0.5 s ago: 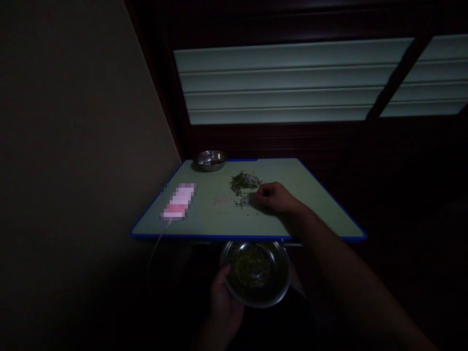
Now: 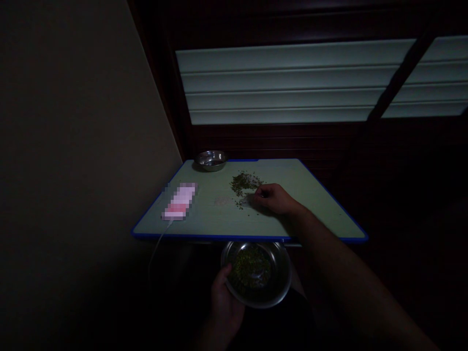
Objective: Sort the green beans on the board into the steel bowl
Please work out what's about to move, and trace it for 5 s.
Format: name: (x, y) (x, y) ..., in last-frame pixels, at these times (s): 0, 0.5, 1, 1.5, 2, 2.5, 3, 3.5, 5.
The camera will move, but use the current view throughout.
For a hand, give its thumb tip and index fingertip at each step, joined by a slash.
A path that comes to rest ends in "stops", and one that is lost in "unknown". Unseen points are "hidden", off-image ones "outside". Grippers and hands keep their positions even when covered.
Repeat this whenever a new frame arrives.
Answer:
clear plastic spoon: (250, 195) (247, 199) (242, 204) (246, 195) (243, 200) (238, 206) (242, 211) (256, 191) (256, 190)
right hand: (253, 200)/(258, 201) (249, 202)/(254, 202) (248, 203)/(251, 204) (249, 199)/(256, 201) (247, 200)/(251, 202) (244, 205)/(245, 205) (249, 208)/(251, 207) (262, 190)/(264, 193) (261, 195)/(264, 196)

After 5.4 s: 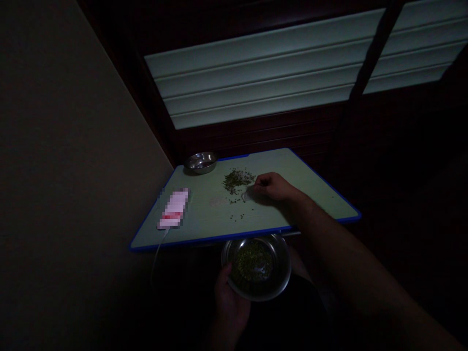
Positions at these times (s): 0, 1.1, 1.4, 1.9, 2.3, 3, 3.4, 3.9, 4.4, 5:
clear plastic spoon: (248, 189) (250, 196) (248, 198) (243, 198) (248, 194) (247, 188) (251, 193) (249, 203) (250, 204) (247, 208)
right hand: (253, 190)/(258, 192) (256, 195)/(260, 194) (254, 196)/(258, 196) (249, 201)/(253, 200) (254, 194)/(259, 193) (252, 192)/(259, 193) (255, 194)/(262, 193) (257, 205)/(262, 204) (258, 206)/(262, 207) (256, 209)/(262, 209)

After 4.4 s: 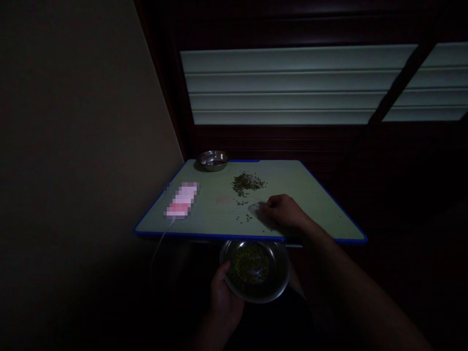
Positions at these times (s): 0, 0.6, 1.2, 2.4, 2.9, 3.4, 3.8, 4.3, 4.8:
clear plastic spoon: (255, 208) (253, 211) (247, 208) (243, 222) (245, 225) (245, 224) (245, 226) (248, 229) (266, 198)
right hand: (264, 211)/(267, 213) (261, 214)/(267, 215) (253, 211)/(259, 210) (251, 224)/(253, 221) (254, 227)/(258, 225) (256, 226)/(261, 226) (256, 229)/(260, 228) (260, 232)/(263, 230) (271, 198)/(278, 203)

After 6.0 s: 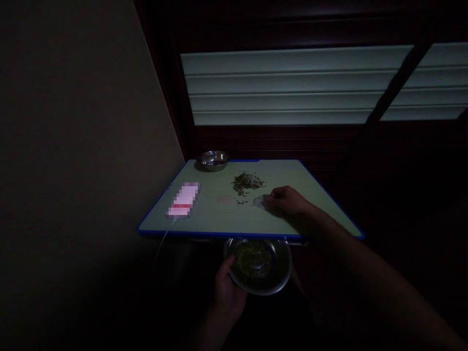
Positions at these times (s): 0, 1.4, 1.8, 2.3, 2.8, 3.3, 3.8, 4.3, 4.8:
clear plastic spoon: (260, 201) (247, 209) (260, 198) (254, 190) (252, 192) (252, 193) (252, 194) stops
right hand: (264, 202)/(271, 204) (254, 210)/(260, 211) (267, 199)/(271, 203) (259, 191)/(261, 195) (261, 195)/(258, 196) (259, 196)/(257, 196) stops

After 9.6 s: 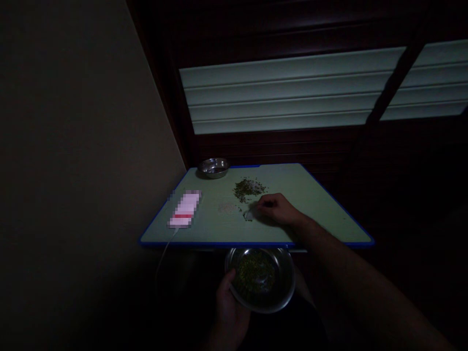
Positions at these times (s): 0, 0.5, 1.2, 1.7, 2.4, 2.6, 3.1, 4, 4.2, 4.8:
clear plastic spoon: (249, 212) (251, 207) (248, 207) (249, 208) (243, 213) (245, 220) (246, 235) (251, 198) (244, 199) (245, 207)
right hand: (258, 209)/(259, 212) (258, 206)/(259, 210) (257, 206)/(256, 209) (258, 206)/(258, 210) (250, 210)/(252, 213) (253, 217)/(256, 219) (258, 236)/(260, 238) (258, 201)/(259, 205) (250, 199)/(250, 202) (255, 206)/(254, 210)

